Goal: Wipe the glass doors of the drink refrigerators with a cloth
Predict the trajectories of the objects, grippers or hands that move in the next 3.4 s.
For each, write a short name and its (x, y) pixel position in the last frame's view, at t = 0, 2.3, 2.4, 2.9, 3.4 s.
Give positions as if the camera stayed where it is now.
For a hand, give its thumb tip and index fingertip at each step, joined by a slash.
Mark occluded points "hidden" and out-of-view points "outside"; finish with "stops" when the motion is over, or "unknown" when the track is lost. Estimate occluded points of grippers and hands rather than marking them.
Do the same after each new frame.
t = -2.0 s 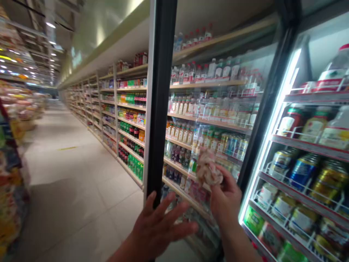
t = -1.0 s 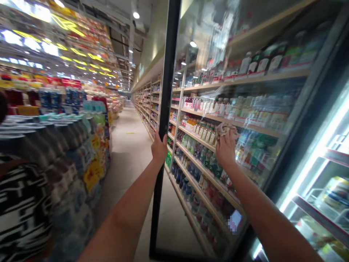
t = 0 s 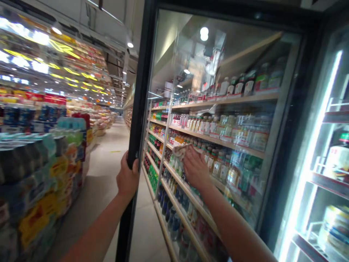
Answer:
crumpled beige cloth: (183, 151) (226, 136) (227, 136) (242, 127) (200, 135)
black-framed glass fridge door: (207, 153) (207, 151) (232, 157) (214, 154) (215, 155)
left hand: (136, 160)/(126, 153) (201, 188)/(189, 138) (190, 173)/(177, 137) (171, 160)/(162, 139) (169, 155)/(162, 137)
right hand: (188, 162)/(183, 157) (224, 153)/(215, 138) (223, 153)/(215, 138) (221, 144)/(218, 134) (209, 145)/(204, 131)

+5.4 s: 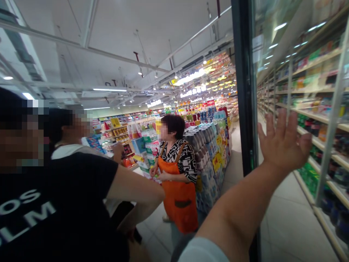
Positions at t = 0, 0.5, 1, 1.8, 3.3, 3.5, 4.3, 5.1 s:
black-framed glass fridge door: (319, 127) outside outside outside outside hidden hidden hidden
left hand: (311, 135)/(294, 114) (290, 143)/(285, 124) (297, 152)/(283, 129) (298, 167)/(283, 140) (298, 176)/(280, 147) (296, 170)/(280, 142) (296, 170)/(278, 142) unknown

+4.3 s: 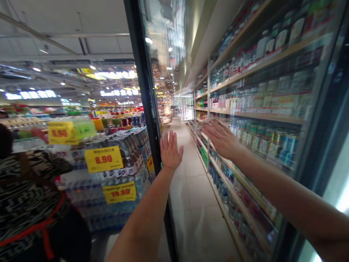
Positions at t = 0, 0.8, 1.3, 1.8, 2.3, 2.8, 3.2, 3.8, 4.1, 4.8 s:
crumpled beige cloth: (210, 127) (202, 139) (212, 129) (225, 96) (214, 86) (205, 97) (209, 112) (238, 109) (223, 126) (206, 126)
black-framed glass fridge door: (226, 127) (224, 128) (222, 129) (222, 128) (223, 128) (222, 128) (221, 128) (223, 130) (220, 127) (217, 128)
right hand: (216, 133)/(206, 123) (209, 145)/(198, 136) (214, 141)/(206, 131) (211, 119)/(210, 105) (205, 105)/(202, 92) (205, 110)/(199, 99) (210, 124)/(204, 113) (227, 130)/(224, 117) (225, 137)/(217, 127) (209, 134)/(202, 125)

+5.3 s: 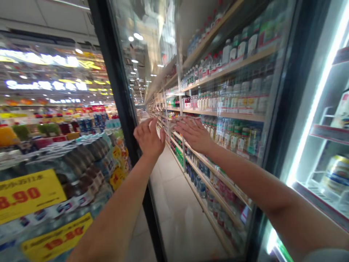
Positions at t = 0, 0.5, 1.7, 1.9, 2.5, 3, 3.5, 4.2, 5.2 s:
crumpled beige cloth: (183, 122) (200, 95) (220, 75) (232, 72) (223, 82) (217, 92) (233, 84) (215, 83) (221, 74)
black-framed glass fridge door: (197, 127) (194, 122) (207, 128) (208, 128) (208, 127) (209, 127) (208, 126) stops
left hand: (163, 130)/(157, 118) (165, 107)/(158, 89) (164, 106)/(154, 88) stops
right hand: (187, 132)/(177, 124) (200, 112)/(194, 100) (219, 94)/(215, 80) (225, 92)/(221, 79) (221, 99)/(217, 86) (217, 108)/(211, 96) (225, 104)/(221, 90) (214, 100)/(206, 87) (210, 97)/(208, 83)

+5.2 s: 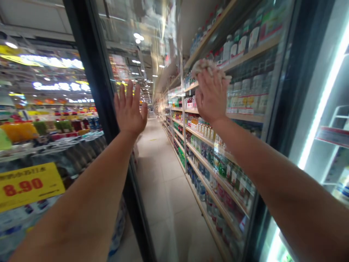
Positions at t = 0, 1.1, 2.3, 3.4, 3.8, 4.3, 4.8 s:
crumpled beige cloth: (207, 68) (198, 88) (190, 114) (203, 67) (224, 65) (211, 82) (194, 67)
right hand: (197, 94)/(194, 79) (197, 109)/(190, 95) (191, 129)/(183, 118) (193, 92)/(195, 72) (205, 91)/(210, 72) (202, 104)/(203, 85) (179, 92)/(182, 71)

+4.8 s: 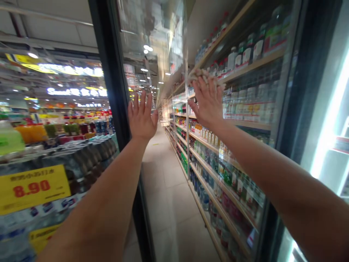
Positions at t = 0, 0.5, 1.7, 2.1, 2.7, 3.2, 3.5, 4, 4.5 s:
crumpled beige cloth: (204, 77) (141, 97) (150, 62) (148, 69) (172, 101) (168, 103) (168, 102) (179, 116) (178, 127)
black-framed glass fridge door: (202, 131) (204, 129) (204, 130) (204, 131) (205, 131) (205, 131) (206, 130) (207, 131) (209, 131)
right hand: (189, 99)/(193, 80) (146, 98)/(148, 75) (216, 88)/(221, 66) (214, 89)/(221, 67) (214, 89)/(218, 66) stops

